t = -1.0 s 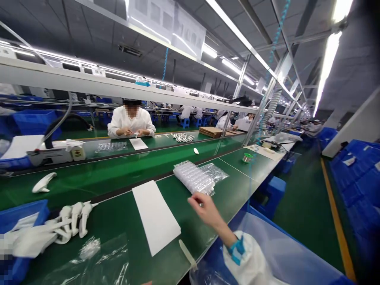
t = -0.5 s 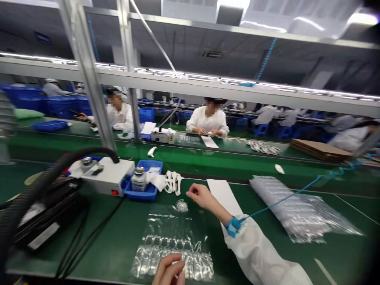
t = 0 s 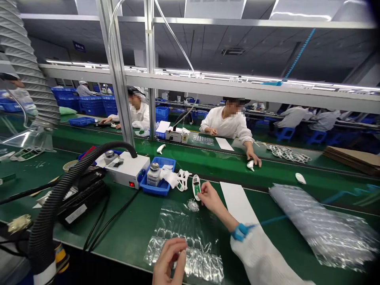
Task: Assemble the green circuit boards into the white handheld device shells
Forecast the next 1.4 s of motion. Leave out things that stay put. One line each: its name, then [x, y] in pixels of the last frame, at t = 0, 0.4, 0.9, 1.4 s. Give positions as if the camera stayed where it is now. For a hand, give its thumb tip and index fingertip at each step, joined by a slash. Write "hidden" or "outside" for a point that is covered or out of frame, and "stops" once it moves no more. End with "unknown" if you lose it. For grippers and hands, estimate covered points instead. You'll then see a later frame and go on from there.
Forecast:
white device shell with green circuit board: [197, 188] [198, 240] [203, 242] [182, 235]
left hand: [186, 247]/[188, 244] [203, 234]/[198, 222] [212, 245]/[203, 229] [192, 235]/[186, 226]
right hand: [198, 194]/[202, 192] [209, 251]/[209, 253] [218, 246]/[216, 254] [210, 208]/[210, 214]

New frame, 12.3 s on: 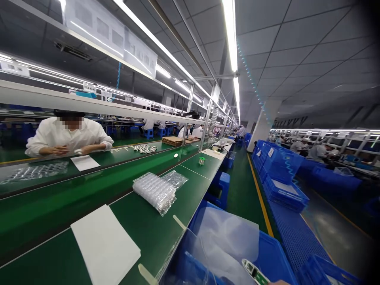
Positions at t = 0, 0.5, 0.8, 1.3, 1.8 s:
white device shell with green circuit board: hidden [158, 227] [45, 258] [27, 260] [48, 256]

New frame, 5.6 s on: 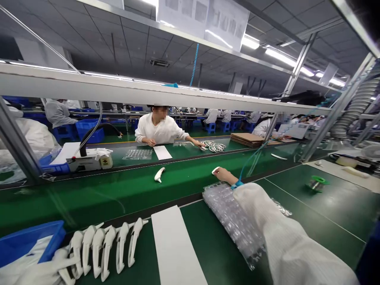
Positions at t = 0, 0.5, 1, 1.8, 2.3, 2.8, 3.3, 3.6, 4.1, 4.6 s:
white front cover with buttons: [216, 171] [204, 176] hidden hidden hidden hidden hidden hidden hidden hidden
right hand: [213, 173]/[214, 172] [201, 168]/[203, 169] unknown

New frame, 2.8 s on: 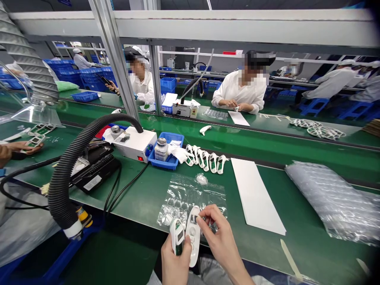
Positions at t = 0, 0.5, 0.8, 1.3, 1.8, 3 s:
white device shell with green circuit board: [178, 237] [159, 245] [103, 261] [80, 265] [60, 284] [107, 273]
white front cover with buttons: [192, 234] [175, 240] [135, 245] [95, 254] [80, 267] [136, 272]
small clear display lens: [195, 219] [176, 223] [131, 231] [89, 244] [76, 256] [135, 249]
left hand: [189, 234]/[187, 231] [172, 240]/[170, 236] [91, 253]/[116, 252] [66, 257]/[92, 251] [49, 274]/[77, 269] [97, 258]/[121, 247]
right hand: [200, 217]/[201, 222] [172, 231]/[177, 228] [126, 239]/[129, 238] [91, 237]/[90, 253] [81, 246]/[78, 264] [143, 255]/[130, 265]

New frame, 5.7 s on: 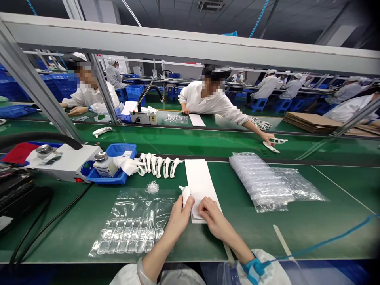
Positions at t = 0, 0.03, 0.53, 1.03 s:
white device shell with green circuit board: [186, 196] [186, 197] [174, 225] [172, 234]
white front cover with buttons: [195, 209] [196, 209] [176, 226] [174, 235]
small clear display lens: hidden hidden [178, 213] [176, 220]
left hand: [192, 195]/[193, 199] [192, 195]/[193, 200] [172, 207]/[184, 225] [168, 214]/[183, 229]
right hand: [201, 209]/[201, 215] [202, 209]/[202, 215] [183, 215]/[185, 226] [179, 215]/[180, 224]

